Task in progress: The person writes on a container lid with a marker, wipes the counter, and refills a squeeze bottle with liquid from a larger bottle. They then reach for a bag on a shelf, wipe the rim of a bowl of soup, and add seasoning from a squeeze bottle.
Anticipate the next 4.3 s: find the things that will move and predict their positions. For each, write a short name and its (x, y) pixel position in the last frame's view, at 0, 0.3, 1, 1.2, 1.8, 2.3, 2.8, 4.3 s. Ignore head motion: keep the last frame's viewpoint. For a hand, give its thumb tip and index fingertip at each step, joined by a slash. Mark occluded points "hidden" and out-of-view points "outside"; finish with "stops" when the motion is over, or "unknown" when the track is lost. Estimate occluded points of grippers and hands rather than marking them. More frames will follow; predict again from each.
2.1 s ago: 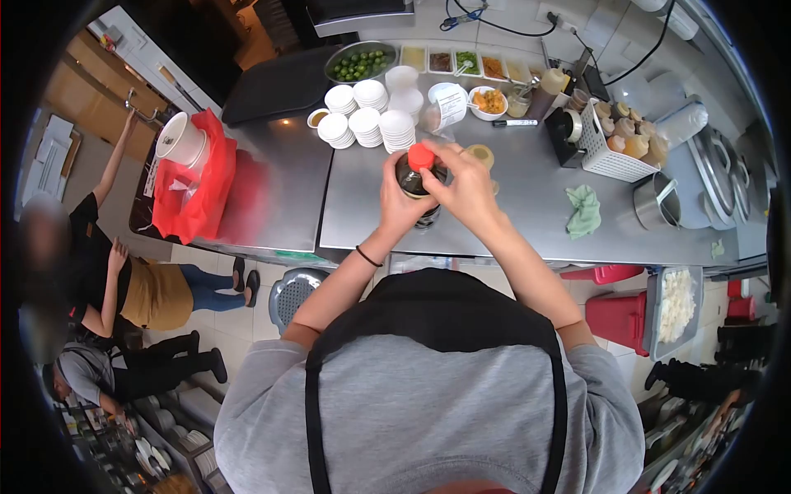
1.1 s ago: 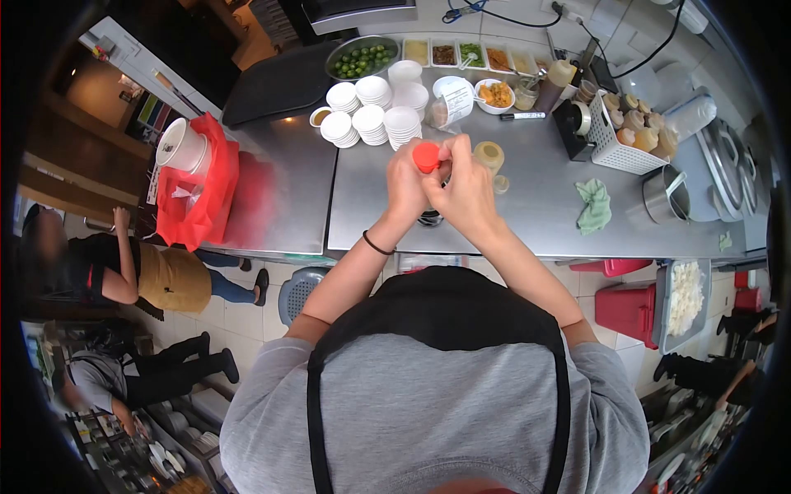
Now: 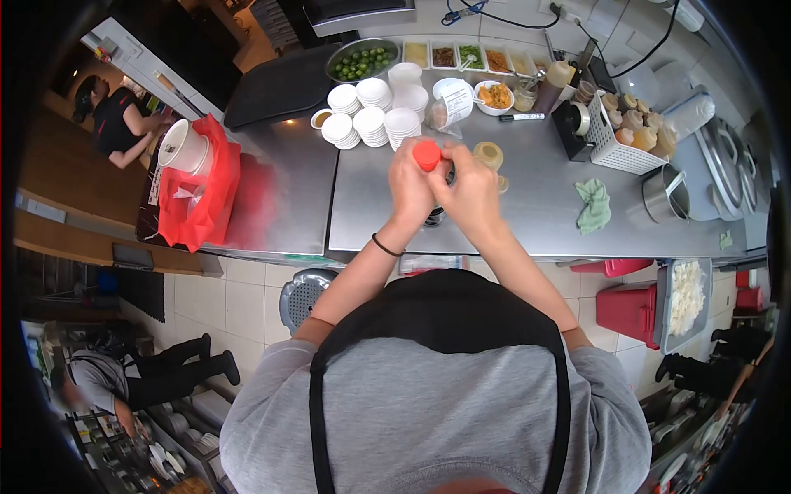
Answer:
large dark sauce bottle with red cap and yellow label: (430, 183) (429, 182) (430, 189) (429, 190) (434, 199) (418, 192) stops
left hand: (445, 157)/(433, 147) (442, 153)/(432, 146) (448, 160)/(433, 150) (447, 157)/(431, 149) (448, 176)/(447, 162) (441, 214)/(407, 145) (437, 200)/(410, 146) (433, 206)/(410, 147)
right hand: (437, 165)/(448, 152) (440, 160)/(446, 157) (452, 150)/(448, 140) (445, 156)/(439, 144) (467, 63)/(456, 60) (426, 176)/(408, 148) (419, 169)/(409, 146) (457, 88)/(446, 90)

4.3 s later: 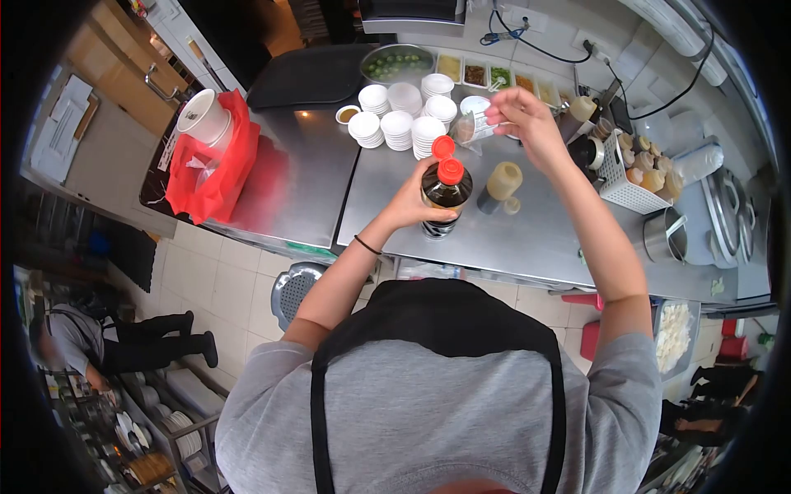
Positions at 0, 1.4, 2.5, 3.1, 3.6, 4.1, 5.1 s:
large dark sauce bottle with red cap and yellow label: (445, 195) (440, 197) (461, 187) (462, 183) (458, 175) stops
small red plastic pull-tab seal: (494, 123) hidden (527, 202) stops
left hand: (455, 214)/(442, 154) (460, 184)/(458, 168) (473, 205)/(456, 156) (465, 201)/(469, 151) (458, 193)/(468, 145) stops
right hand: (498, 107)/(488, 107) (440, 154)/(471, 150) (544, 212)/(551, 198) (543, 221)/(555, 209) (537, 214)/(555, 197) (500, 198)/(514, 175) (502, 197)/(514, 179)

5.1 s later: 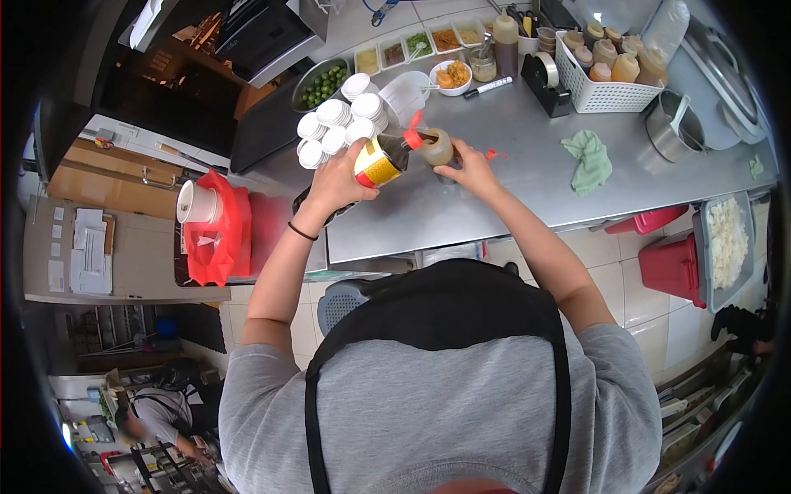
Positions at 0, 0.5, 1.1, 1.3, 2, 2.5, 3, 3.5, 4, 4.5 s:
large dark sauce bottle with red cap and yellow label: (366, 169) (365, 170) (364, 170) (363, 170) (364, 170) (364, 170) (378, 182) (364, 192) (272, 147) hidden
right hand: (439, 167)/(449, 141) (439, 167)/(450, 141) (439, 168)/(450, 139) (439, 168)/(451, 139) (440, 167)/(451, 139) (440, 167)/(450, 139) (429, 147)/(449, 106) (356, 127)/(357, 104) (301, 202)/(310, 99) unknown

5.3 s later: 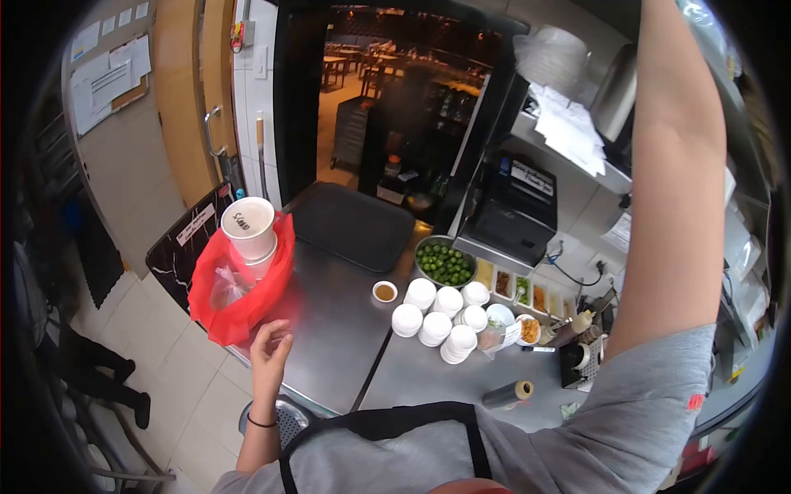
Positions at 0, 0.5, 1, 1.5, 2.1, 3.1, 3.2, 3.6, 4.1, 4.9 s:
translucent squeeze bottle: (508, 395) (508, 395) (508, 395) (508, 395) (507, 397) (505, 392) (505, 392) (525, 384) (589, 336) (586, 330)
squeeze bottle nozzle cap: (510, 404) (510, 404) (510, 404) (511, 404) (525, 386) (527, 389) (527, 389) (539, 368) (597, 336) (595, 326)
green cleaning cloth: (570, 411) (570, 411) (570, 411) (570, 411) (570, 411) (570, 411) (570, 411) (570, 411) (565, 421) (562, 430)

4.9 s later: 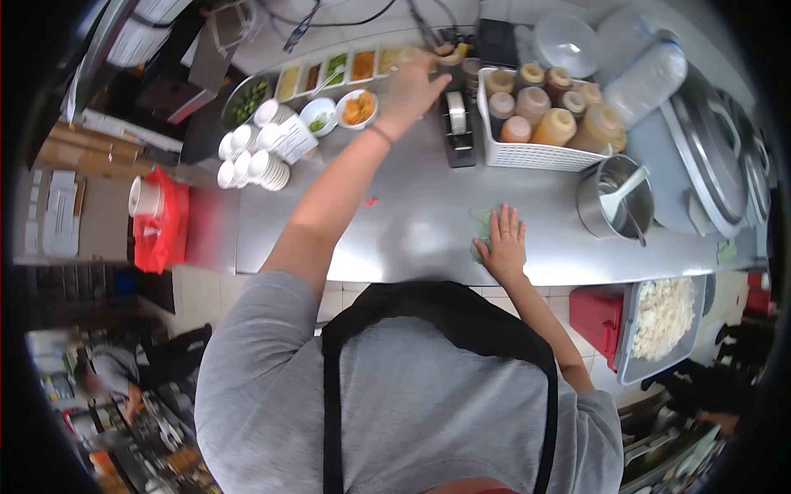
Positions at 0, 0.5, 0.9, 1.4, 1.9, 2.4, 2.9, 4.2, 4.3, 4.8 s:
small red plastic pull-tab seal: (372, 201) (338, 211) (313, 219) (237, 286) (310, 286) (326, 324) (269, 378) (202, 381) (194, 378) (157, 352)
green cleaning cloth: (487, 235) (465, 206) (504, 207) (255, 250) (505, 189) (444, 239) (332, 196) (196, 264) (193, 270) (243, 303)
left hand: (446, 81)/(434, 63) (364, 205)/(367, 205) (306, 220)/(309, 217) (234, 283)/(237, 280) (304, 286)/(307, 284) (322, 323)/(324, 321) (265, 380)/(267, 379) (197, 381)/(199, 380) (190, 378)/(191, 377) (153, 351)/(155, 350)
right hand: (480, 237)/(497, 209) (458, 204)/(461, 184) (472, 207)/(496, 194) (244, 268)/(238, 245) (486, 199)/(502, 183) (432, 260)/(439, 236) (303, 220)/(308, 196) (188, 273)/(179, 265) (186, 280)/(181, 275) (225, 303)/(230, 298)

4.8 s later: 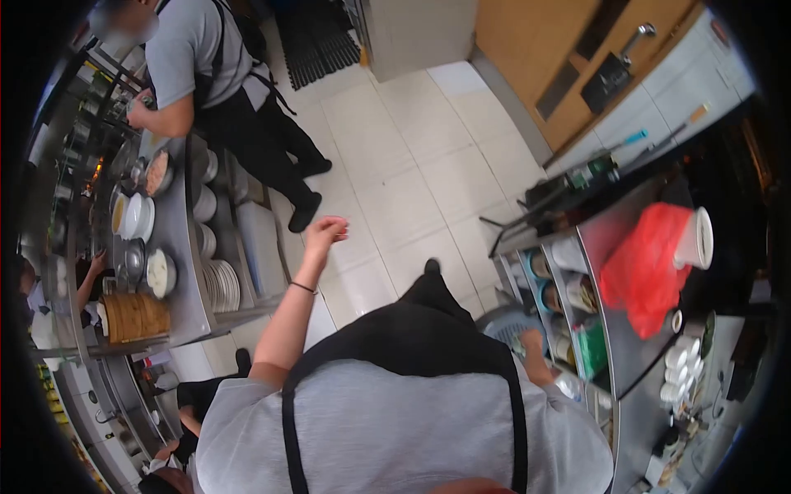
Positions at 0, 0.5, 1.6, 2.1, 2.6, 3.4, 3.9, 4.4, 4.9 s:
small red plastic pull-tab seal: (344, 227) (363, 90) (274, 16) (239, 44) hidden hidden hidden hidden hidden
green cleaning cloth: (524, 347) (480, 133) hidden (323, 14) (313, 16) (288, 23) (311, 90) (353, 102) (386, 82)
left hand: (342, 218)/(345, 219) (360, 87)/(360, 90) (271, 14)/(273, 14) (230, 46)/(231, 45) (223, 47)/(223, 55) (291, 18)/(286, 20) (374, 22)/(376, 26) (439, 26)/(442, 30) (512, 29)/(515, 33)
right hand: (518, 328)/(526, 329) (465, 123)/(472, 124) (394, 36)/(401, 34) (316, 15)/(319, 14) (303, 20)/(304, 21) (278, 27)/(285, 31) (317, 92)/(312, 105) (357, 106)/(350, 110) (387, 80)/(380, 86)

